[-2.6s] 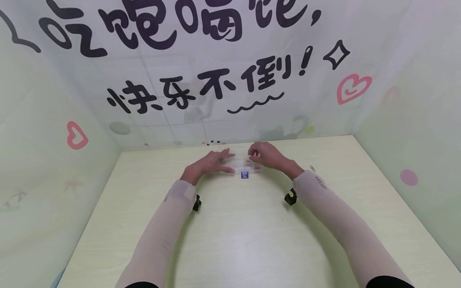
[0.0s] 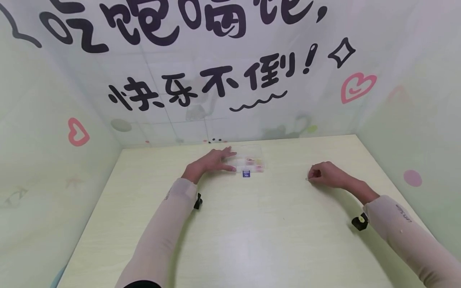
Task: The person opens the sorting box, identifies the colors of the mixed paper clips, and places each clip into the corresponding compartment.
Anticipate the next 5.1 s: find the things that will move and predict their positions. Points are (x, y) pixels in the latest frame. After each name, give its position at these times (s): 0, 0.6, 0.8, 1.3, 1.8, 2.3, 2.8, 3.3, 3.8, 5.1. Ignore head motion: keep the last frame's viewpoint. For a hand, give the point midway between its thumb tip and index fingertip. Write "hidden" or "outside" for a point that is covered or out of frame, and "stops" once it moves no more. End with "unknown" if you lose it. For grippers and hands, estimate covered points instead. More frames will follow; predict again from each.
green paper clip: (308, 179) (307, 180) (304, 177) (288, 170) (273, 166) (258, 164) (248, 163) (249, 162) hidden hidden
right hand: (303, 180) (303, 180) (300, 177) (284, 171) (269, 166) (255, 163) (245, 163) (246, 163) (261, 161) (306, 164)

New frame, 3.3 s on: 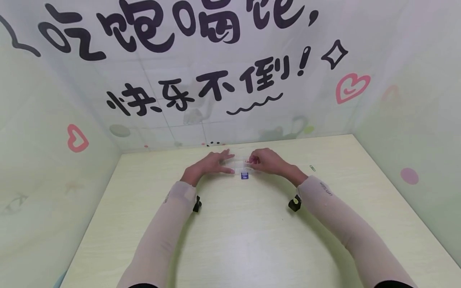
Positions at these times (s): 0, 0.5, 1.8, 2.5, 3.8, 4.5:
green paper clip: (313, 168) (313, 168) (313, 168) (312, 166) (301, 166) (279, 163)
right hand: (243, 165) (259, 163) (303, 165) (307, 169) (299, 168) (276, 164)

